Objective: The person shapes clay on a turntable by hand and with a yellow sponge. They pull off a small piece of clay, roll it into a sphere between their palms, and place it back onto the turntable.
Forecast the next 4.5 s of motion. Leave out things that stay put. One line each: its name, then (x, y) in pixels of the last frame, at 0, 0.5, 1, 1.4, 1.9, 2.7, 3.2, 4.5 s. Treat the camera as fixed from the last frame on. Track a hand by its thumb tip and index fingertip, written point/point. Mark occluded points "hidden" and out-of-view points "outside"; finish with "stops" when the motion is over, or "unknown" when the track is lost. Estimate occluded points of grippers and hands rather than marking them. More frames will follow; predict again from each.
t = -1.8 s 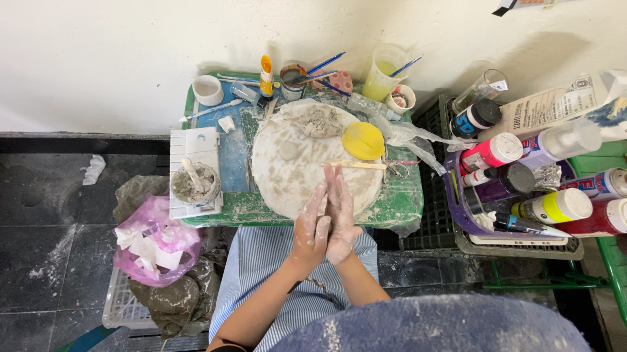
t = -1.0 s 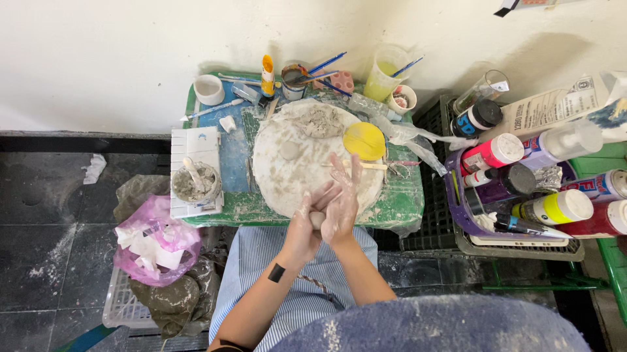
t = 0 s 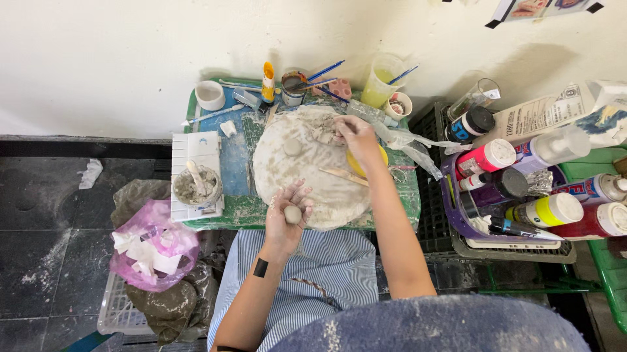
small gray clay ball: (292, 214) (296, 219) hidden hidden hidden (312, 233) (316, 240) hidden
left hand: (278, 188)/(301, 181) (280, 192)/(308, 182) (285, 203)/(315, 186) (291, 200)/(315, 180) (309, 213)/(331, 181) (279, 205)/(309, 173) (293, 215)/(314, 173) (300, 197)/(310, 170)
right hand: (337, 124)/(333, 119) (304, 220)/(296, 209) (307, 231)/(306, 219) (340, 212)/(328, 211) (312, 273)/(320, 211) (316, 272)/(304, 212) (315, 253)/(326, 206) (290, 255)/(279, 208)

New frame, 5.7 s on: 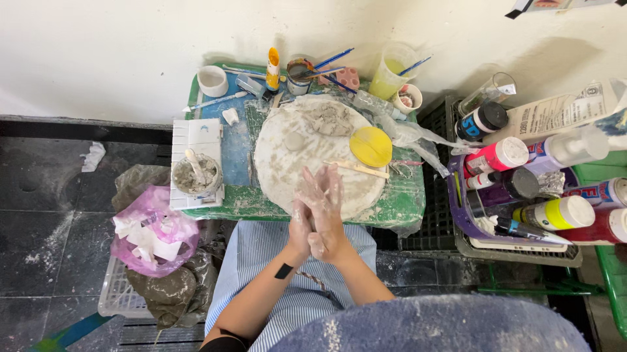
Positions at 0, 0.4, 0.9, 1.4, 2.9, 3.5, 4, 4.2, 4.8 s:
small gray clay ball: hidden (321, 228) (318, 226) (317, 225) (304, 207) (313, 212) (331, 216) (313, 223) (312, 220)
left hand: (296, 196)/(322, 183) (296, 188)/(333, 177) (311, 230)/(313, 176) (310, 219)/(319, 172) (284, 176)/(317, 160) (282, 195)/(310, 166) (285, 195)/(307, 164) (288, 186)/(319, 162) (291, 192)/(326, 178)
right hand: (314, 234)/(301, 187) (323, 221)/(320, 188) (328, 207)/(336, 174) (332, 216)/(327, 178) (345, 229)/(341, 168) (317, 201)/(318, 161) (348, 201)/(326, 207) (319, 233)/(312, 201) (313, 241)/(301, 179)

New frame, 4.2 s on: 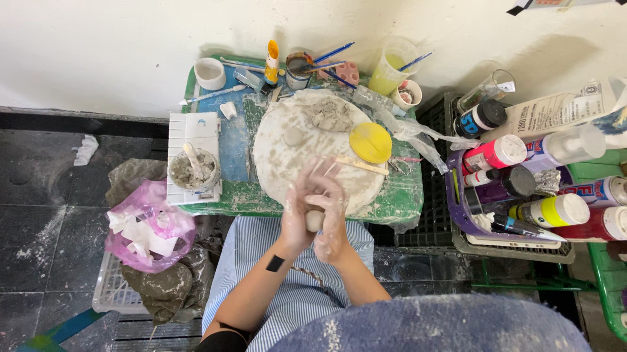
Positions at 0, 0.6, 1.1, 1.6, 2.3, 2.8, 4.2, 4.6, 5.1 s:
small gray clay ball: (315, 220) (313, 217) (312, 216) (311, 212) (335, 183) hidden (329, 182) (291, 148) (291, 125)
left hand: (290, 183)/(321, 159) (292, 189)/(326, 176) (273, 173)/(333, 165) (290, 166)/(339, 172) (296, 186)/(291, 169) (293, 181)/(290, 160) (333, 197)/(321, 170) (295, 163)/(287, 135) (293, 137)/(285, 105)
right hand: (321, 230)/(313, 198) (315, 238)/(303, 176) (365, 206)/(344, 156) (305, 239)/(307, 200) (350, 165)/(354, 141) (301, 168)/(309, 132) (339, 192)/(330, 169) (341, 173)/(346, 147) (345, 171)/(344, 157)

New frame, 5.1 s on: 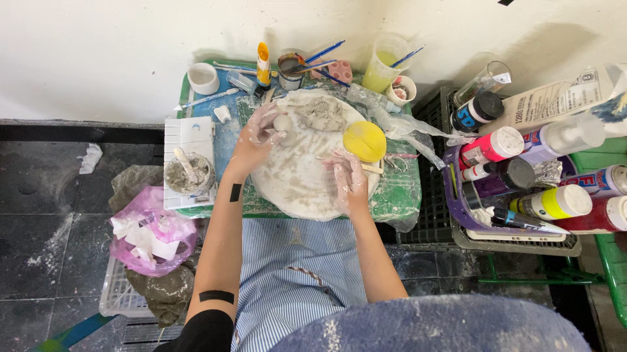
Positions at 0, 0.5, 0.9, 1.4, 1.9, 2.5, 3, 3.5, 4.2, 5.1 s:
small gray clay ball: (282, 123) (295, 159) (308, 197) (303, 199) (299, 199) (298, 203) (307, 210) (312, 212) (308, 210) (312, 206)
left hand: (284, 134)/(275, 103) (294, 174)/(295, 143) (302, 207)/(302, 169) (302, 211)/(294, 178) (303, 213)/(291, 183) (307, 211)/(298, 191) (316, 223)/(308, 197) (313, 226)/(312, 199) (310, 220)/(306, 198) (314, 218)/(312, 197)
right hand: (338, 167)/(336, 153) (314, 187)/(329, 158) (307, 210)/(310, 186) (306, 213)/(310, 198) (308, 212)/(308, 197) (308, 213)/(316, 203) (323, 212)/(325, 198) (319, 220)/(320, 207) (319, 220)/(324, 206) (315, 217)/(319, 189)

